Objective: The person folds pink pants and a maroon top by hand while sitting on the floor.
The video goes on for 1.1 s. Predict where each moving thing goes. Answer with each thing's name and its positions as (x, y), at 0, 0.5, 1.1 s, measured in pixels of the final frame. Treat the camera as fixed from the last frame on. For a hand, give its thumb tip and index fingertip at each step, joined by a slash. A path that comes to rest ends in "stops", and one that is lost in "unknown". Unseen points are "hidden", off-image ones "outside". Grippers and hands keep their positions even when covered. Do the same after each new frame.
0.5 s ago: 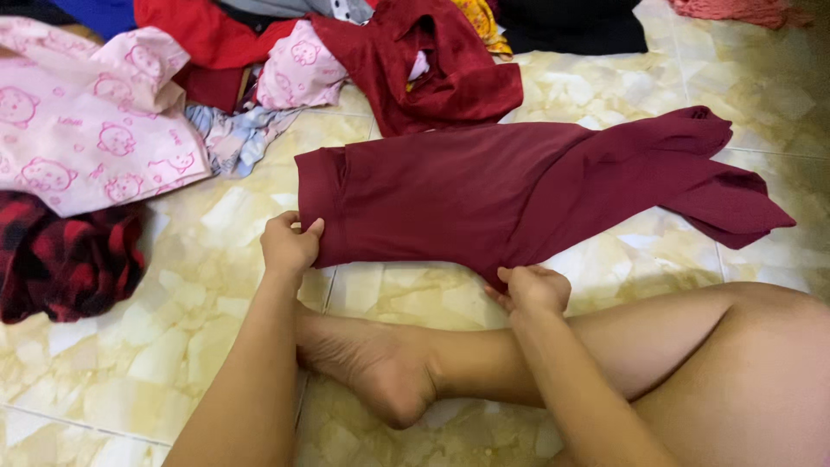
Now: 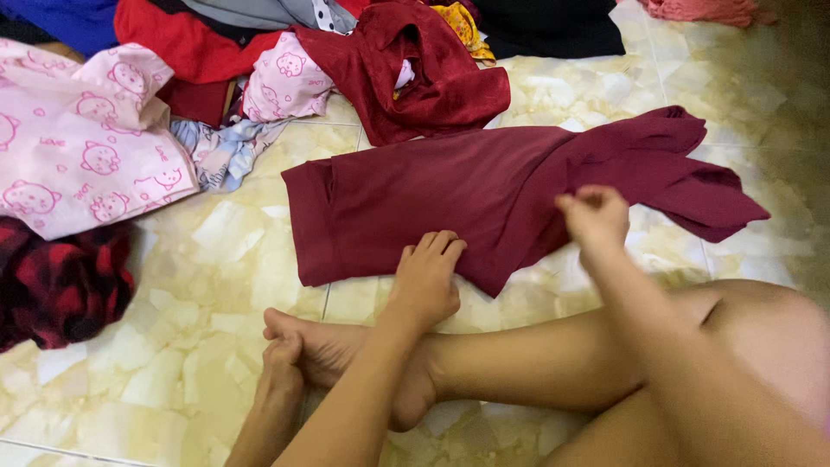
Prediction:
left hand: (447, 292)/(463, 253) (449, 274)/(461, 262) (451, 284)/(471, 269)
right hand: (558, 205)/(575, 202) (654, 153)/(651, 157) (562, 257)/(535, 234)

